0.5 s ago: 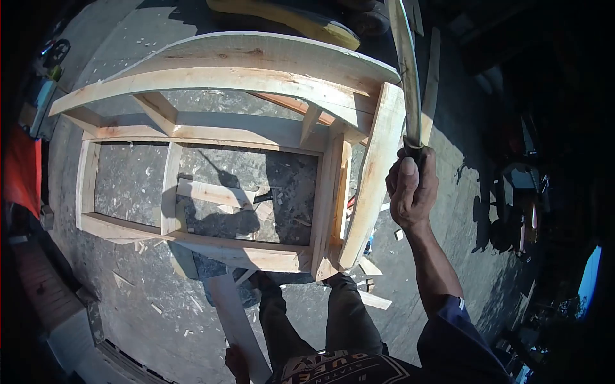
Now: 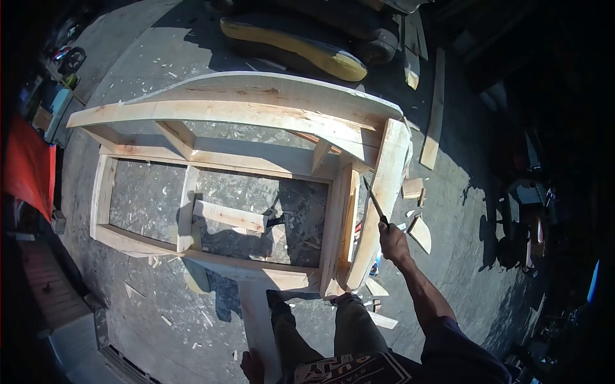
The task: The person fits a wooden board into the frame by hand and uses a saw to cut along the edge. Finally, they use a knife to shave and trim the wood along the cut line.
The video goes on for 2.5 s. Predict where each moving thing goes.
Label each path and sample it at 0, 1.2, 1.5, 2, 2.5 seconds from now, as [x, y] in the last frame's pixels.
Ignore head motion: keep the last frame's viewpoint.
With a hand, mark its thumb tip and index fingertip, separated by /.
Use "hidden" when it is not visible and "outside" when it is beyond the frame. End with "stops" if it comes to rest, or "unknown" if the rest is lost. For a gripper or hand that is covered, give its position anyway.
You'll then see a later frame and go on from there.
long knife with black handle: [376, 204] [371, 163] [374, 184] [384, 192] [354, 268]
right hand: [381, 208]/[385, 221] [388, 210]/[390, 218] [388, 210]/[388, 214] [390, 215]/[388, 226] [371, 257]/[373, 266]

